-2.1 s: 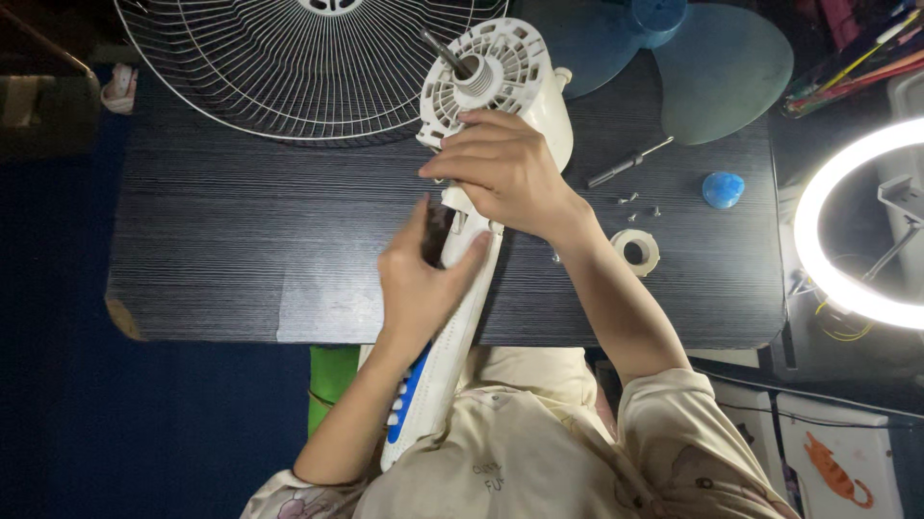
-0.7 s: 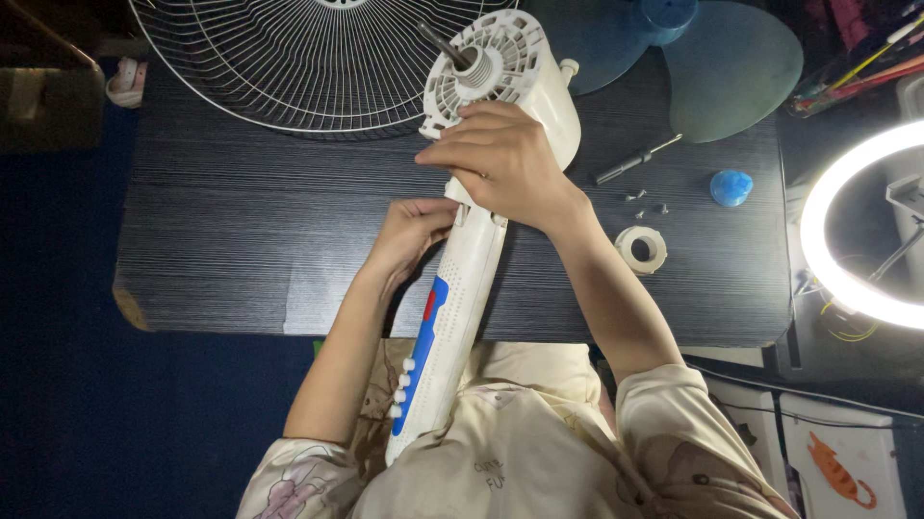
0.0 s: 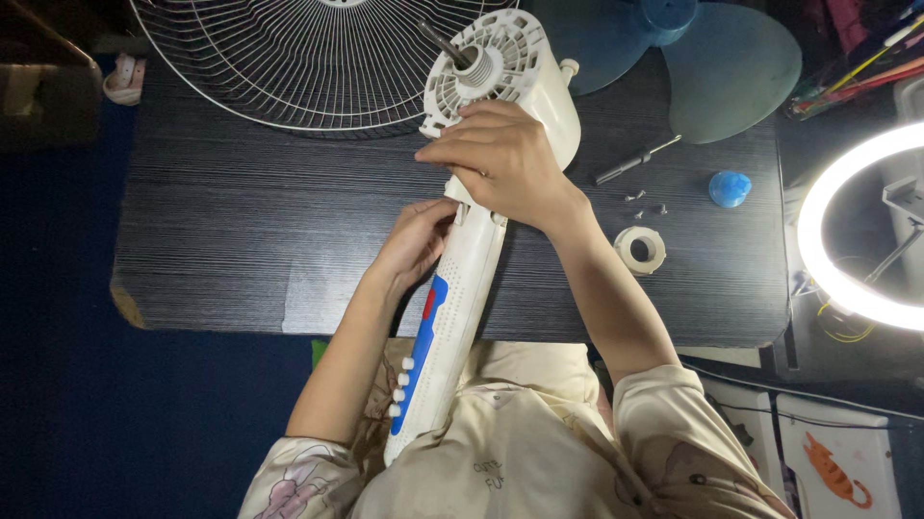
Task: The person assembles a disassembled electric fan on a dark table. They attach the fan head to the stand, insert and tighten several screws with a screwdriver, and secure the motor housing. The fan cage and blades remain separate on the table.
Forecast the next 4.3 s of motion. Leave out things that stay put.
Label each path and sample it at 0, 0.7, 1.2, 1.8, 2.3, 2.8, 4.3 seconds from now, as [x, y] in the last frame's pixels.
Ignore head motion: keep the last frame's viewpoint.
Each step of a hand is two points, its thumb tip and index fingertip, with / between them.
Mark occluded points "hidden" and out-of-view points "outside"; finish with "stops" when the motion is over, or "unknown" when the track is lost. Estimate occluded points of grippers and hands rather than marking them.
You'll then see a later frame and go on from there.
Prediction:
left hand: [456, 206]/[471, 208] [457, 211]/[469, 205] [455, 207]/[465, 200] [459, 208]/[472, 206] [457, 205]/[470, 207] [452, 201]/[465, 196] [505, 233]/[483, 184]
right hand: [449, 155]/[424, 153] [448, 154]/[426, 152] [452, 157]/[428, 154] [447, 157]/[427, 154] [449, 155]/[430, 152] [448, 156]/[429, 153] [573, 254]/[569, 245]

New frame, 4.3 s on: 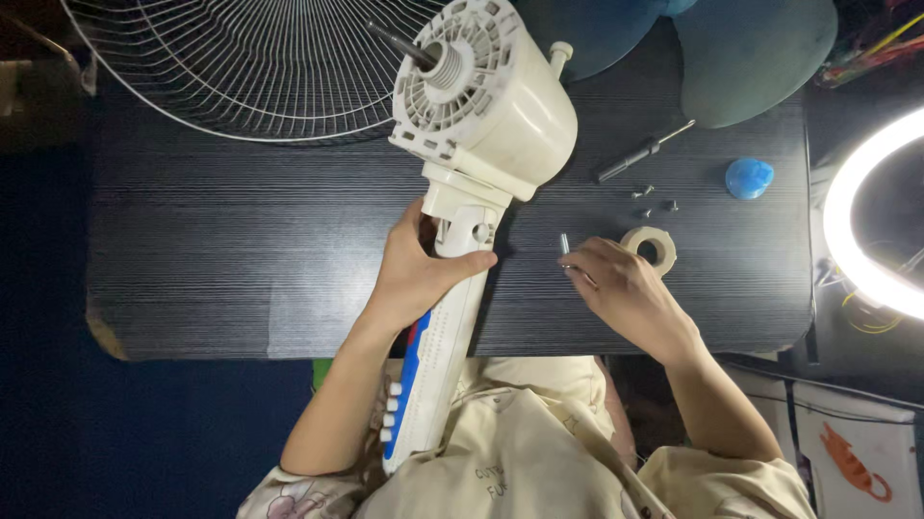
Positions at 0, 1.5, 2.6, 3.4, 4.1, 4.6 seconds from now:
long silver bolt: [564, 248] [486, 241] [479, 247] [486, 237] stops
black-handled screwdriver: [645, 150] [645, 150] [645, 150] [645, 150] [584, 295] [566, 287]
right hand: [569, 273]/[565, 261] [500, 259]/[484, 240] [490, 263]/[486, 237] [564, 188]/[586, 184] [657, 322]/[676, 301] [626, 304]/[636, 286]

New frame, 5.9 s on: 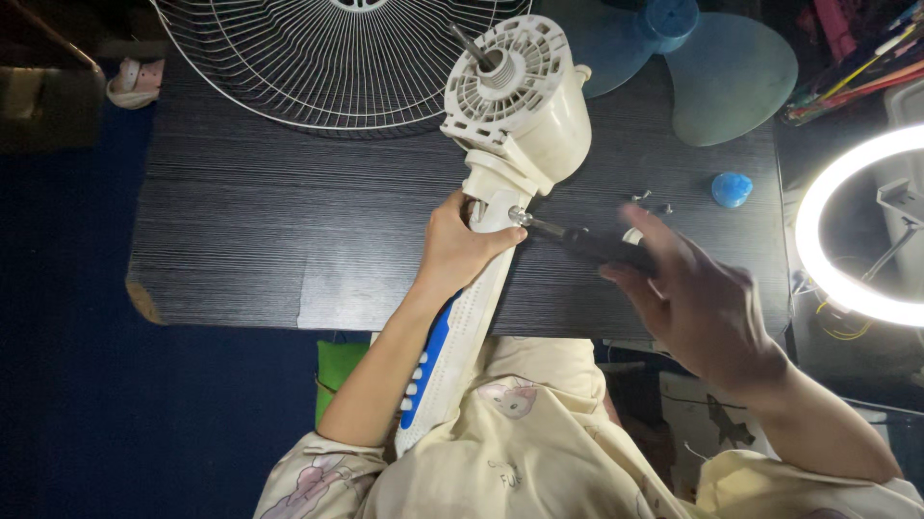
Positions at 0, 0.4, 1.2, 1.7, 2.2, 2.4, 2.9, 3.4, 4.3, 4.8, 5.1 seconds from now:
black-handled screwdriver: [595, 244] [597, 255] [595, 253] [593, 257] [587, 261] [591, 225] [589, 252] [585, 237] [583, 239] [585, 213] [587, 214]
right hand: [609, 277]/[637, 218] [615, 293]/[648, 270] [604, 275]/[656, 292] [624, 296]/[659, 283] [596, 308]/[643, 282] [606, 244]/[644, 246] [597, 277]/[648, 268] [616, 284]/[587, 232] [622, 287]/[588, 237] [580, 228]/[633, 226] [584, 258]/[586, 203]

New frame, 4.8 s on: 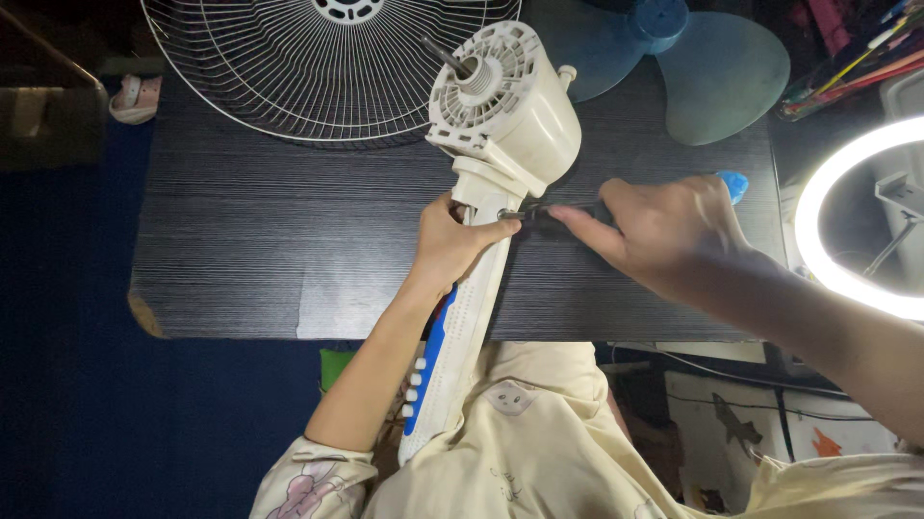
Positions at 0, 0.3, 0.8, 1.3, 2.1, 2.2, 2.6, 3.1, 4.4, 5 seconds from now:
black-handled screwdriver: [577, 215] [578, 216] [579, 233] [578, 239] [577, 235] [581, 225] [576, 235] [581, 237] [570, 248] [567, 256]
left hand: [512, 228]/[493, 198] [513, 225]/[493, 198] [512, 226]/[492, 197] [513, 227]/[490, 197] [513, 225]/[488, 195] [512, 226]/[487, 197] [516, 228]/[481, 194] [522, 240]/[486, 197] [513, 237]/[502, 226] [514, 238]/[503, 226]
right hand: [573, 230]/[626, 226] [577, 260]/[577, 205] [583, 250]/[609, 237] [569, 262]/[592, 231] [565, 262]/[598, 243] [563, 238]/[613, 242] [607, 252]/[580, 219] [568, 244]/[606, 253] [566, 271]/[577, 236] [564, 285]/[589, 268]

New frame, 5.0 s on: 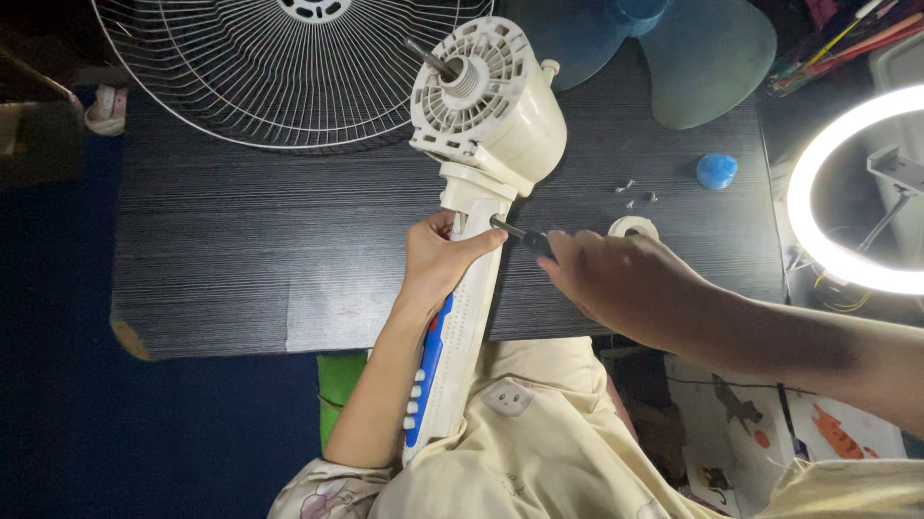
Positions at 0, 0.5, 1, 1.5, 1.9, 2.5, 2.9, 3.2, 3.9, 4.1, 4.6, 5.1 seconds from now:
right hand: [552, 281]/[576, 262] [592, 280]/[561, 236] [574, 281]/[579, 250] [556, 279]/[575, 244] [553, 280]/[580, 260] [578, 281]/[617, 274] [609, 295]/[578, 248] [578, 289]/[616, 273] [603, 294]/[563, 251] [605, 275]/[570, 245] [575, 291]/[621, 277] [588, 301]/[577, 250]

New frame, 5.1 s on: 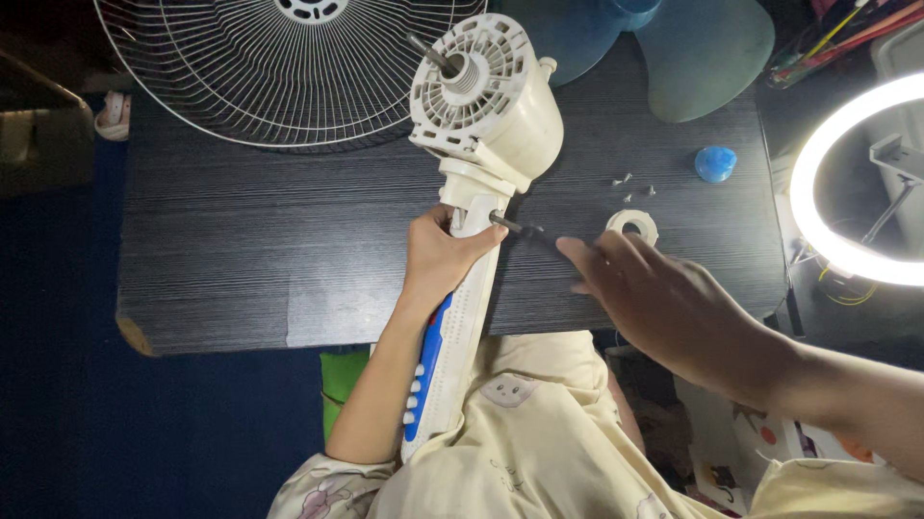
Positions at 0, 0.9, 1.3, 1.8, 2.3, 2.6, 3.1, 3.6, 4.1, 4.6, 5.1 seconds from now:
white fan body with motor head and blue button panel: [475, 208] [475, 205] [476, 204] [476, 206] [492, 207] [503, 206] stops
black-handled screwdriver: [557, 245] [558, 241] [561, 240] [558, 242] [576, 241] [577, 264] [575, 260] [573, 261] [575, 256] [563, 258] [564, 259]
left hand: [499, 229]/[483, 218] [501, 229]/[481, 216] [501, 227]/[482, 213] [503, 227]/[485, 212] [516, 231]/[494, 212] [519, 233]/[492, 214] [523, 242]/[492, 206] [518, 243]/[489, 200] [522, 245]/[505, 205] stops
right hand: [584, 295]/[572, 245] [605, 279]/[569, 234] [561, 255]/[618, 275] [576, 278]/[576, 228] [613, 266]/[592, 236] [587, 277]/[598, 255] [569, 272]/[588, 249] [568, 257]/[563, 261] [578, 239]/[564, 268] [550, 264]/[555, 245] [551, 276]/[565, 241]

